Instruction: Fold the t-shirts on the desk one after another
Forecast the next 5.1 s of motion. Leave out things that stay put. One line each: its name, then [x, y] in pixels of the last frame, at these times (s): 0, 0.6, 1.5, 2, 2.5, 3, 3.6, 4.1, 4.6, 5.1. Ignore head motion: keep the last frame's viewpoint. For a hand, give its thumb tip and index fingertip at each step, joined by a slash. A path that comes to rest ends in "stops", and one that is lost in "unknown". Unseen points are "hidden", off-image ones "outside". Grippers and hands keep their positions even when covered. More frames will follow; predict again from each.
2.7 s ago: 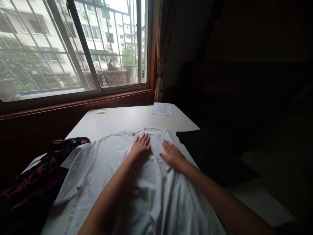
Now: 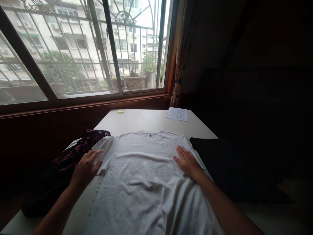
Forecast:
white t-shirt: [152, 183] [151, 188] [150, 190] [150, 188] [150, 182] [149, 176] [149, 174] [151, 169] stops
left hand: [102, 158]/[104, 151] [95, 169]/[91, 163] [100, 159]/[99, 151] [112, 175]/[117, 165] [105, 171]/[106, 171] [103, 171]/[106, 172] [104, 171]/[108, 169] [103, 172]/[106, 174] [102, 174]/[107, 171] [110, 175]/[116, 163]
right hand: [175, 157]/[176, 148] [176, 157]/[176, 149] [176, 157]/[176, 149] [177, 157]/[175, 150] [122, 155]/[123, 146] [133, 144]/[132, 137] [127, 140]/[129, 136] [119, 136]/[118, 132] [117, 136]/[116, 134] [113, 149]/[113, 143]

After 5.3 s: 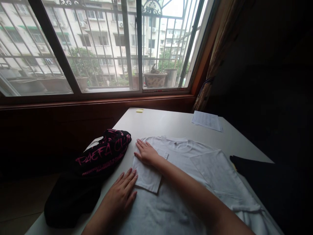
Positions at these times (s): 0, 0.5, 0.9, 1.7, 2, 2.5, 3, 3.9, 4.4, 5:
white t-shirt: [181, 189] [182, 192] [181, 196] [175, 192] [175, 191] [177, 191] [177, 195] [176, 198] [177, 197] [175, 185]
left hand: [134, 191]/[140, 176] [133, 189]/[140, 185] [134, 186]/[140, 183] [156, 148]/[154, 141] [158, 147]/[159, 140] [163, 147]/[161, 140] [163, 147]/[160, 140] [162, 148]/[159, 140] [163, 147]/[160, 139] [163, 141]/[160, 134]
right hand: [134, 154]/[135, 143] [135, 150]/[136, 142] [168, 147]/[167, 139] [197, 153]/[191, 145] [196, 153]/[191, 144] [196, 153]/[189, 144] [194, 153]/[189, 144] [193, 153]/[193, 144] [192, 152]/[193, 143] [191, 145]/[192, 138]

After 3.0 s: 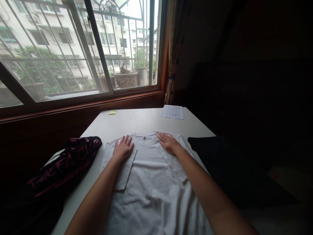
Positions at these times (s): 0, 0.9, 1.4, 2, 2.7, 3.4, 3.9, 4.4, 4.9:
white t-shirt: [149, 183] [149, 186] [150, 185] [148, 176] [148, 173] [148, 175] [150, 179] [149, 183] [147, 175]
left hand: [133, 144]/[132, 137] [133, 145]/[131, 138] [133, 143]/[131, 137] [134, 138]/[132, 132] unknown
right hand: [160, 142]/[157, 136] [159, 143]/[161, 135] [159, 142]/[160, 134] [158, 137]/[160, 130] [157, 134]/[159, 127] [159, 133]/[159, 126] [160, 153]/[163, 143] [160, 152]/[162, 143] [156, 144]/[159, 136]

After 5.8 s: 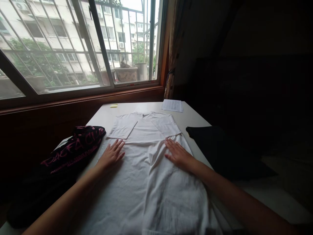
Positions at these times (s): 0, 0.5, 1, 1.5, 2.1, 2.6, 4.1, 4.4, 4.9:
white t-shirt: [146, 162] [146, 165] [145, 168] [145, 169] [147, 171] [147, 175] [146, 168] stops
left hand: [123, 153]/[125, 143] [111, 172]/[115, 160] [86, 203]/[86, 186] [81, 198]/[77, 182] [79, 211]/[78, 191] [68, 232]/[77, 210] [137, 158]/[136, 147] [130, 160]/[131, 149] unknown
right hand: [166, 154]/[164, 141] [181, 167]/[176, 155] [197, 187]/[196, 177] [211, 179]/[209, 175] [214, 186]/[213, 175] [228, 197]/[221, 178] [166, 158]/[166, 146] [179, 156]/[179, 145] [175, 145]/[178, 139]

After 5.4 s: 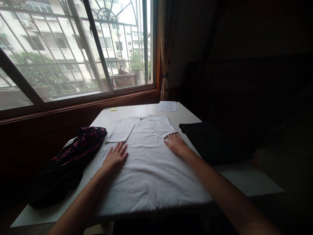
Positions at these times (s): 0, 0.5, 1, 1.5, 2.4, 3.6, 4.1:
left hand: [127, 154]/[127, 145] [126, 157]/[125, 148] [128, 170]/[125, 158] [126, 175]/[124, 162] [123, 139]/[122, 133] unknown
right hand: [165, 141]/[168, 136] [167, 142]/[170, 137] [171, 146]/[174, 140] [181, 139]/[180, 138] [165, 134]/[168, 129] stops

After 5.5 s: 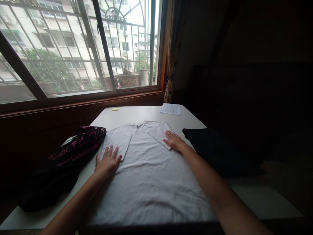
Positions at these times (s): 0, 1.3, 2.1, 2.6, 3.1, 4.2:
white t-shirt: [147, 170] [151, 171] [157, 174] [163, 174] [166, 179] [164, 168]
left hand: [120, 155]/[118, 148] [120, 159]/[118, 151] [121, 160]/[118, 152] [121, 190]/[117, 174] [127, 175]/[123, 174] [136, 142]/[134, 136]
right hand: [164, 140]/[165, 133] [196, 167]/[202, 169] [233, 185]/[229, 186] [235, 139]/[232, 140] [226, 127]/[225, 127] [199, 115]/[199, 113]

